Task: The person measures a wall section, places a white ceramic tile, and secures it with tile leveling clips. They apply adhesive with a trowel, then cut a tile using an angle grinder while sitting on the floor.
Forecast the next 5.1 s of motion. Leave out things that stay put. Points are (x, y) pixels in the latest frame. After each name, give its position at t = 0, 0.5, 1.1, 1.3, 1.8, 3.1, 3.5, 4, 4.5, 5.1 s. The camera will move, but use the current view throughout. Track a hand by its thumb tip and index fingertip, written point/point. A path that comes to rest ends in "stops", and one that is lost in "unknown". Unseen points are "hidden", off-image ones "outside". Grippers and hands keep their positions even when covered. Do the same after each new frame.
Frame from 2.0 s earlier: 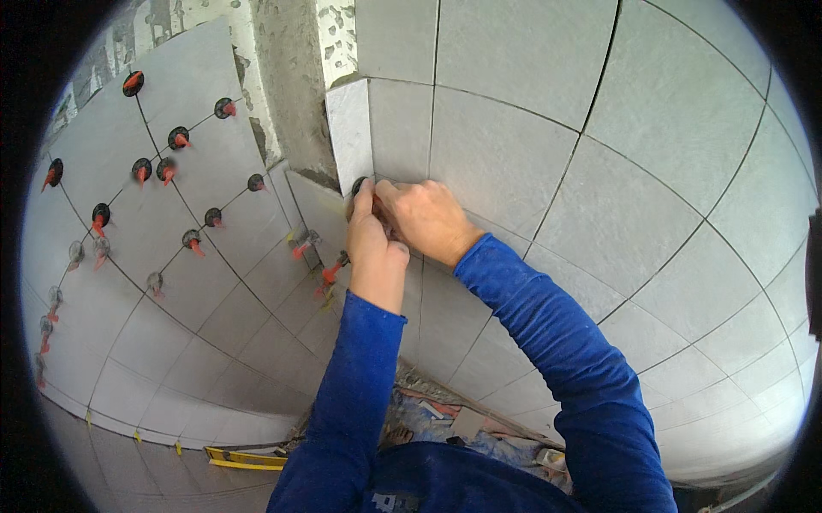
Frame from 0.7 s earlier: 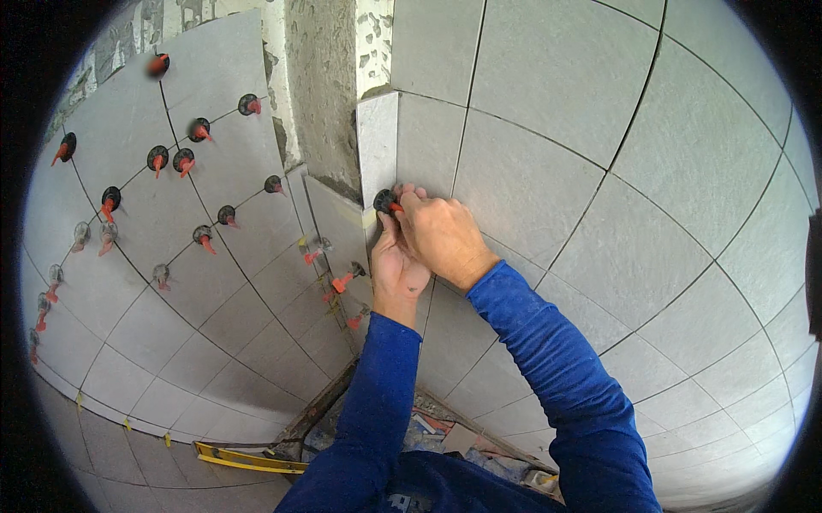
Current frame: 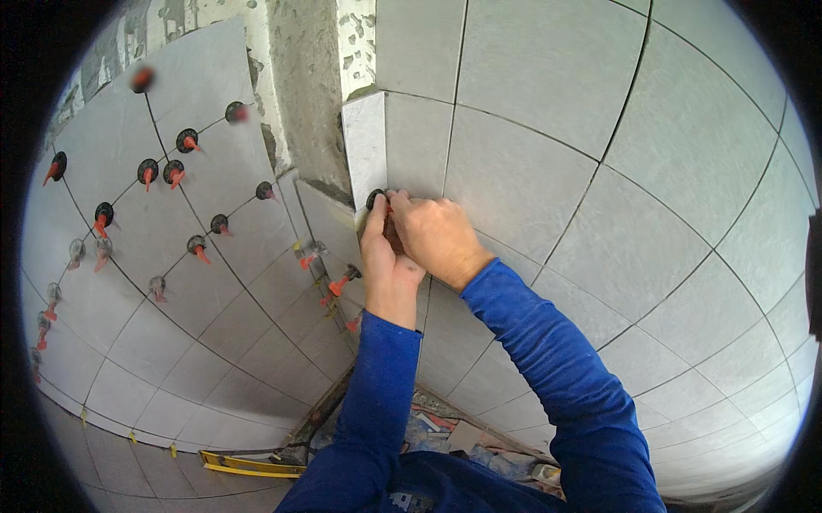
left hand: (369, 198)/(391, 189) (373, 195)/(392, 188) (371, 207)/(396, 186) (373, 201)/(393, 190) (373, 191)/(390, 194) (402, 219)/(398, 200) (364, 199)/(384, 194) (374, 186)/(386, 186) (366, 224)/(360, 196) (373, 212)/(379, 199)
right hand: (399, 218)/(402, 205) (398, 219)/(401, 202) (399, 220)/(408, 209) (402, 220)/(401, 199) (402, 222)/(405, 213) (385, 248)/(391, 231) (377, 231)/(376, 217) (397, 220)/(399, 211) stops

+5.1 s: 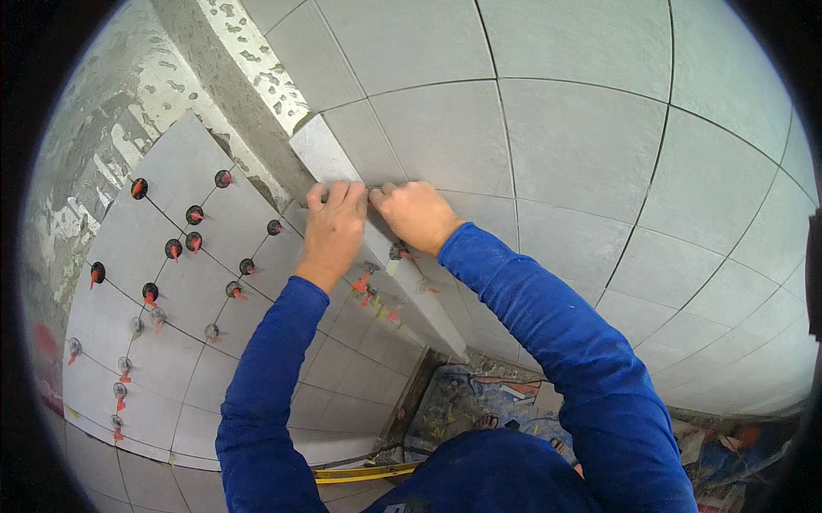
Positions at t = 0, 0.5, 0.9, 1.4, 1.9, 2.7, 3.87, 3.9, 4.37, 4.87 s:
left hand: (363, 211)/(364, 198) (294, 153)/(302, 130) (299, 140)/(303, 120) (285, 163)/(279, 161) (342, 208)/(335, 211) (340, 200)/(327, 211) (338, 199)/(332, 211) (338, 199)/(332, 210) (341, 200)/(334, 211) (332, 218)/(328, 215)
right hand: (386, 209)/(383, 201) (378, 212)/(369, 184) (381, 202)/(370, 177) (380, 209)/(370, 180) (455, 134)/(435, 115) (378, 202)/(368, 197) (368, 201)/(365, 196) (368, 200)/(367, 202) (368, 204)/(361, 181) (375, 208)/(362, 181)

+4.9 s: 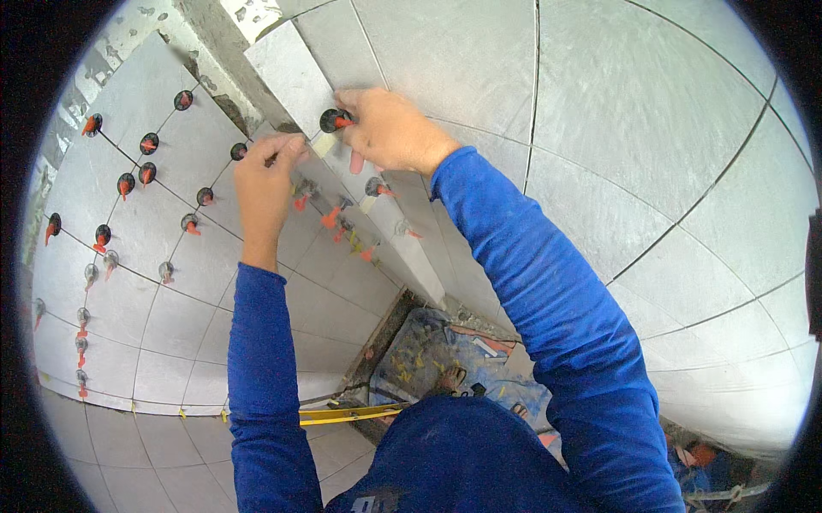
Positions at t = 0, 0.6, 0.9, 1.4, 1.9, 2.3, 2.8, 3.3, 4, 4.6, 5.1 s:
left hand: (301, 143)/(298, 139) (231, 88)/(222, 94) (252, 55)/(237, 71) (251, 54)/(234, 74) (247, 41)/(232, 68) (337, 260)/(333, 269) (373, 302)/(373, 299) (397, 321)/(400, 316) (366, 242)/(374, 250) (552, 427)/(553, 427) (554, 510)/(556, 505)
right hand: (351, 133)/(342, 101) (343, 142)/(337, 105) (339, 144)/(335, 100) (337, 149)/(333, 102) (342, 145)/(337, 96) (364, 153)/(362, 95) (383, 148)/(381, 94) unknown

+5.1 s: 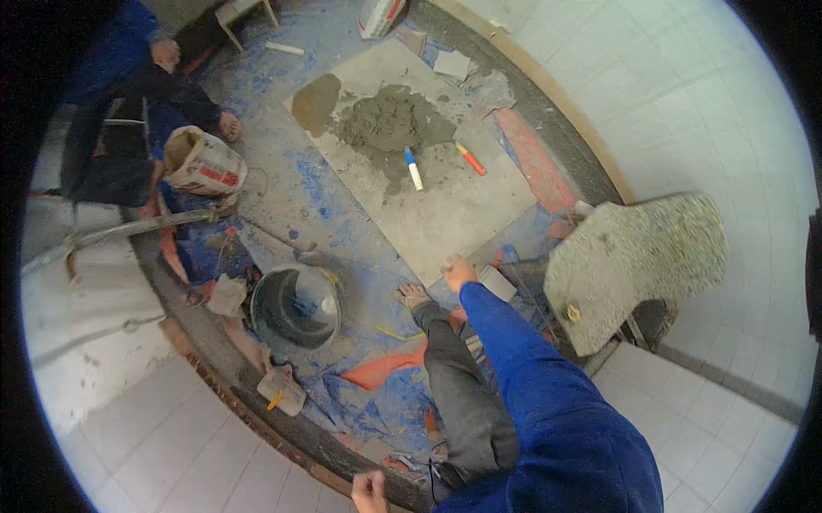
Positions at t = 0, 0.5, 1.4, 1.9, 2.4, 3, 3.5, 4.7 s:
trowel with blue and wooden handle: (410, 156) (409, 161) (433, 258) outside hidden hidden hidden hidden
left hand: (381, 475)/(376, 470) (372, 441)/(376, 447) (387, 507)/(389, 504) outside outside outside outside outside
right hand: (440, 269)/(449, 262) (414, 187)/(421, 177) (430, 273)/(441, 262) outside unknown

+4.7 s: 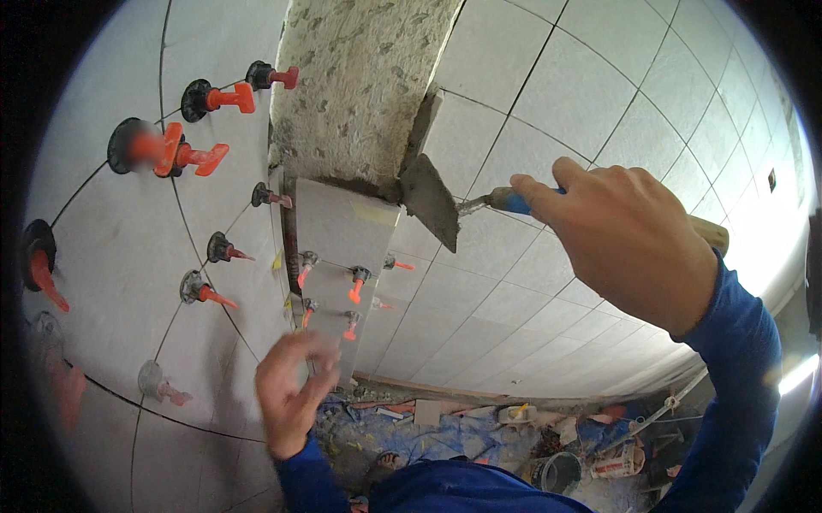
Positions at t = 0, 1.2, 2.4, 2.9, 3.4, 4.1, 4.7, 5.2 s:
trowel with blue and wooden handle: (514, 201) (548, 376) outside outside outside stops
square white ceramic tile: outside outside outside outside outside outside outside (634, 477)
left hand: (339, 375)/(324, 344) (455, 318)/(448, 320) (559, 443)/(555, 439) (568, 438)/(570, 438) (545, 421)/(550, 417) (517, 494)/(516, 492) (530, 496)/(525, 493) (632, 463)/(625, 466)
right hand: (578, 211)/(536, 181) (601, 382)/(598, 358) outside outside outside outside outside (621, 491)/(621, 492)

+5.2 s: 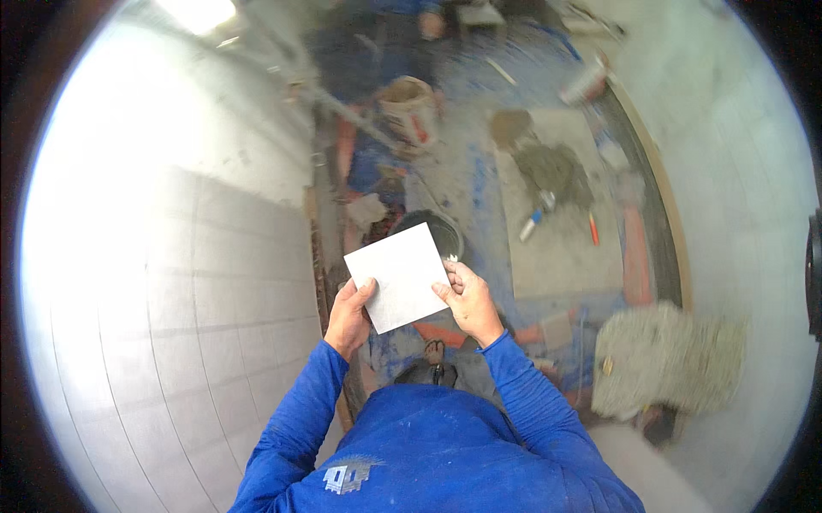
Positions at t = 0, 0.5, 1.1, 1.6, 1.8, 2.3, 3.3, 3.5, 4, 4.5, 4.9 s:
square white ceramic tile: (398, 277) (242, 417) outside outside outside hidden outside outside (463, 290) (600, 172) (564, 82)
left hand: (369, 279)/(379, 270) (239, 468)/(242, 429) outside outside outside outside outside outside (386, 325)/(388, 334) (407, 250)/(399, 252) (464, 114)/(462, 120)
right hand: (433, 288)/(439, 262) (265, 386)/(259, 365) outside outside outside outside outside outside (484, 298)/(487, 296) (608, 182)/(609, 190) (573, 90)/(575, 99)

